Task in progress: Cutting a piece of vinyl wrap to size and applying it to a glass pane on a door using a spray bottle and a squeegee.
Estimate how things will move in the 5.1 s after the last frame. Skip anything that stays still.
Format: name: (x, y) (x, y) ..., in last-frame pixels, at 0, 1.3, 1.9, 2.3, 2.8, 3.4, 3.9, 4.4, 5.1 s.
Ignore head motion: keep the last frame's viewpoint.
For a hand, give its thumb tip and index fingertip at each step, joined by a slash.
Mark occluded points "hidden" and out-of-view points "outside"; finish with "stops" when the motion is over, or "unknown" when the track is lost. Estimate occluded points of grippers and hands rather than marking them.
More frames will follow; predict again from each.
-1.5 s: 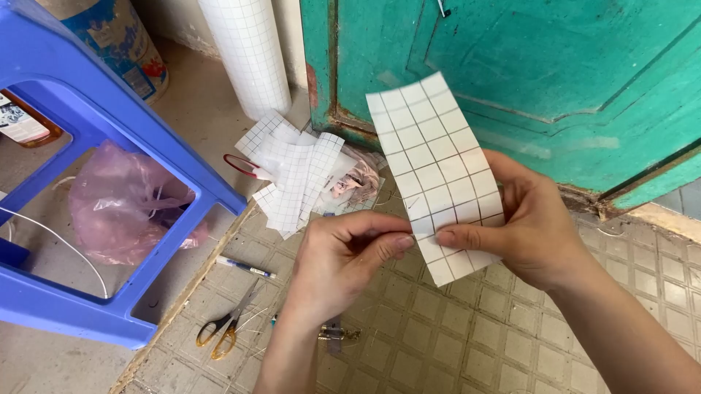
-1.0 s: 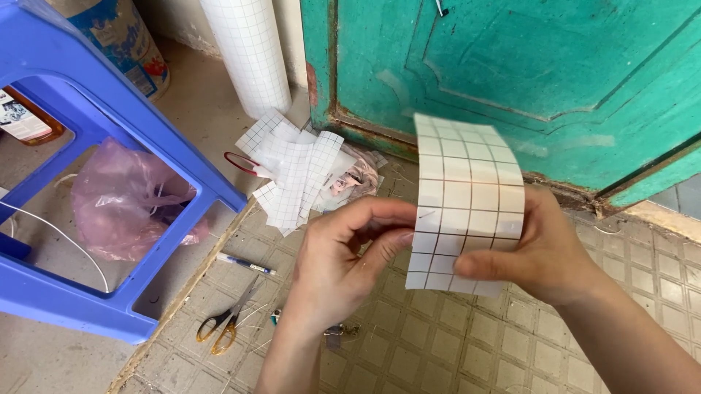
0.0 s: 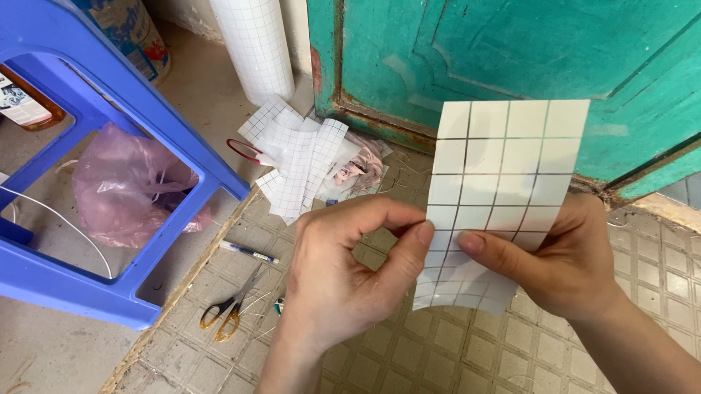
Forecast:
white grid-patterned vinyl piece: (493, 202) (485, 210) (481, 239) (482, 244) (468, 248) (454, 246) (501, 182) (516, 179) (544, 118)
scissors with amber and black handles: (234, 303) (234, 303) (234, 303) (234, 303) (234, 303) (235, 301) (257, 313) (259, 318) (252, 305)
left hand: (425, 227)/(423, 233) (405, 228)/(408, 236) (413, 222)/(418, 225) (402, 214)/(417, 211) (380, 193)/(382, 194) (228, 317)/(204, 298) (246, 331)/(223, 301) (271, 324)/(239, 315) (265, 328)/(252, 318)
right hand: (469, 244)/(468, 233) (460, 251)/(458, 226) (461, 251)/(457, 227) (456, 257)/(455, 237) (447, 263)/(439, 242) (442, 238)/(438, 205) (487, 176)/(495, 147) (492, 178)/(499, 154) (502, 129)/(522, 111)

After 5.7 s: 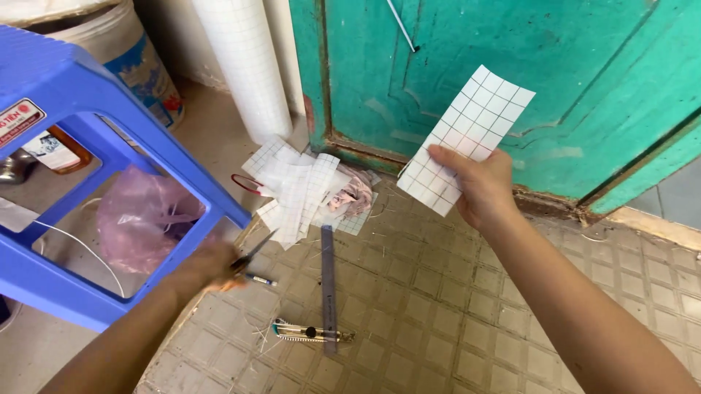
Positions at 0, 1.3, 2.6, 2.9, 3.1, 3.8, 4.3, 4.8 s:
white grid-patterned vinyl piece: (467, 140) (457, 187) (461, 181) (461, 184) (462, 185) (459, 188) (461, 189) (474, 186)
scissors with amber and black handles: (241, 264) (364, 242) (364, 243) (365, 243) (364, 243) (365, 242) (348, 226) (375, 245)
left hand: (243, 286)/(236, 283) (352, 276)/(360, 234) (350, 270)/(355, 229) (352, 269)/(356, 229) (352, 268)/(356, 231) (355, 267)/(358, 233) (357, 260)/(352, 220) (357, 280)/(367, 236)
right hand: (429, 149)/(450, 137) (410, 209)/(425, 189) (414, 206)/(434, 182) (410, 211)/(431, 186) (411, 213)/(431, 186) (407, 218)/(424, 194) (406, 220)/(420, 198) (414, 214)/(429, 194)

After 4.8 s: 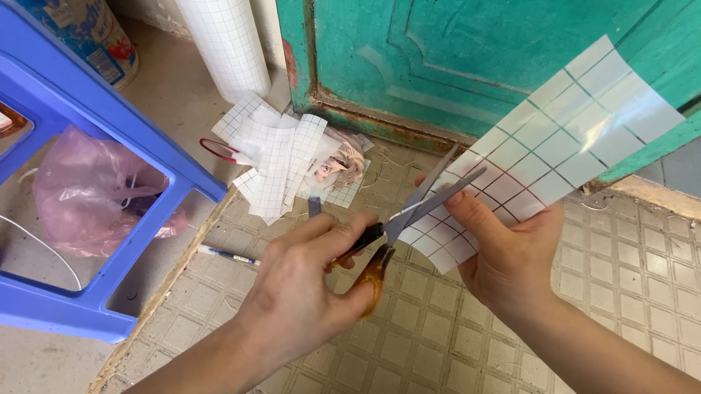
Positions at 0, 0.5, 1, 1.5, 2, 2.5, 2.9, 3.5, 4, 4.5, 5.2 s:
white grid-patterned vinyl piece: (537, 155) (518, 179) (518, 178) (507, 181) (472, 200) (427, 239) (439, 235) (456, 220) (490, 198) (474, 203) (477, 199)
scissors with amber and black handles: (390, 232) (392, 227) (392, 229) (393, 225) (348, 175) (347, 187) (324, 171) (346, 192) (322, 180) (336, 189) (303, 172)
left hand: (367, 277)/(380, 220) (376, 268)/(382, 213) (382, 272)/(380, 215) (391, 269)/(384, 213) (375, 235)/(368, 177) (373, 238)/(369, 200) (356, 224)/(350, 182) (372, 251)/(368, 208) (360, 240)/(351, 192) (379, 249)/(365, 204) (356, 231)/(341, 187)
right hand: (448, 193)/(466, 165) (428, 213)/(446, 184) (425, 217)/(442, 187) (445, 206)/(446, 187) (425, 224)/(425, 204) (404, 238)/(406, 213) (419, 228)/(427, 199) (434, 214)/(442, 194) (477, 183)/(496, 151) (423, 259)/(439, 206) (434, 257)/(448, 208)

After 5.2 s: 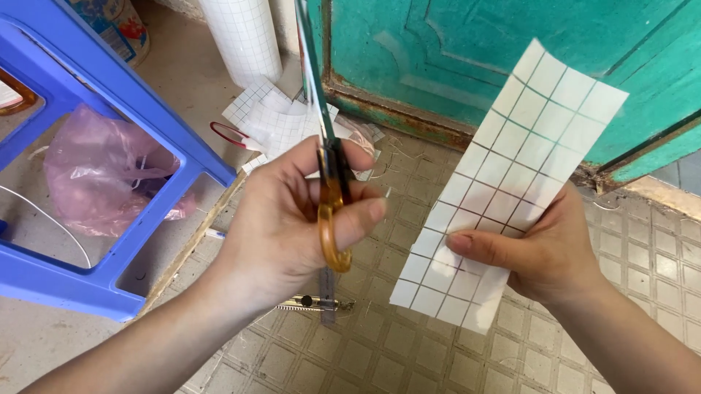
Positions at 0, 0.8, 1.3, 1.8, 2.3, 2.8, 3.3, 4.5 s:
white grid-patterned vinyl piece: (504, 188) (517, 180) (510, 186) (521, 179) (507, 185) (515, 184) (550, 161) (554, 173)
scissors with amber and black handles: (330, 153) (373, 181) (382, 189) (368, 177) (384, 190) (360, 179) (403, 238) (402, 230)
left hand: (382, 216)/(368, 170) (408, 245)/(401, 206) (402, 257)/(405, 216) (396, 244)/(392, 199) (403, 257)/(406, 215) (375, 246)/(377, 199) (408, 293)/(389, 252) (389, 265)/(390, 240)
right hand: (456, 247)/(472, 197) (457, 243)/(479, 186) (446, 250)/(462, 206) (462, 239)/(478, 191) (449, 244)/(466, 192) (458, 243)/(473, 187) (483, 191)/(498, 162) (490, 198)/(500, 172)

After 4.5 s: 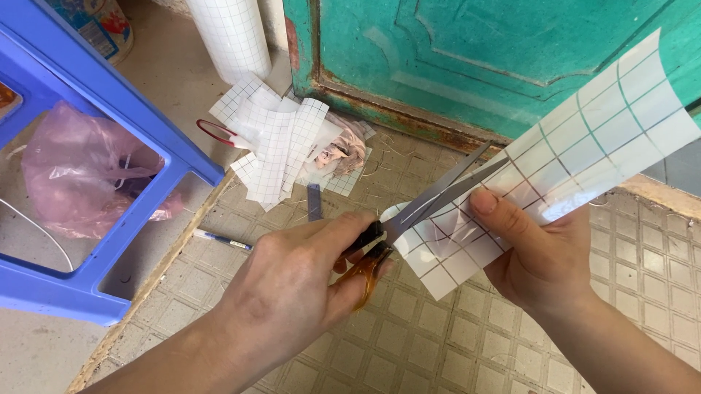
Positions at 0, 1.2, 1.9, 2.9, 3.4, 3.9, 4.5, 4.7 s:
white grid-patterned vinyl piece: (542, 173) (479, 191) (449, 234) (441, 259) (517, 187) (522, 197) (515, 190) (524, 189)
scissors with amber and black handles: (389, 232) (339, 181) (308, 169) (350, 193) (389, 255) (387, 247) (378, 247) (374, 249)
left hand: (376, 268)/(376, 243) (389, 243)/(370, 188) (356, 218)/(332, 186) (380, 248)/(368, 216) (385, 311)/(368, 272) (377, 298)/(367, 263) (389, 318)/(377, 273) (382, 307)/(351, 288)
right hand: (478, 198)/(488, 172) (432, 237)/(433, 217) (418, 277)/(417, 244) (421, 247)/(416, 216) (498, 175)/(521, 154) (507, 194)/(539, 159) (496, 178)/(523, 155) (510, 183)/(553, 147)

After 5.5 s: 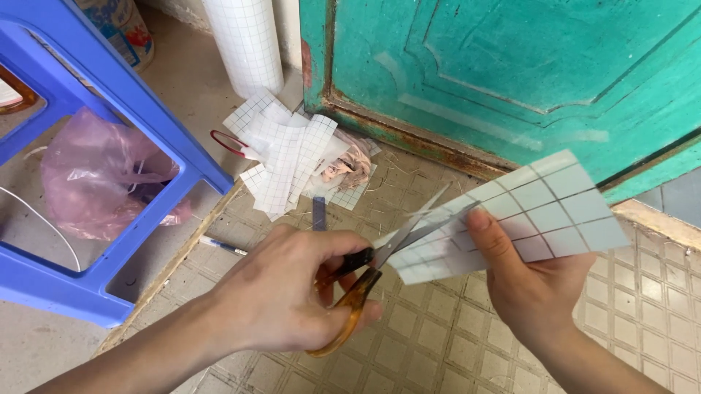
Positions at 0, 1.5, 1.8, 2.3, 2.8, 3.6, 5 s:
white grid-patterned vinyl piece: (504, 219) (487, 236) (486, 234) (483, 233) (484, 234) (484, 237) (479, 237)
left hand: (376, 312)/(348, 293) (370, 287)/(369, 272) (375, 284)/(362, 277) (363, 282)/(369, 270) (365, 277)/(373, 265) (365, 285)/(376, 270) (376, 286)/(379, 265)
right hand: (478, 217)/(490, 210) (464, 236)/(480, 207) (463, 236)/(478, 208) (461, 235)/(481, 204) (463, 233)/(483, 196) (461, 236)/(479, 200) (455, 237)/(462, 213)

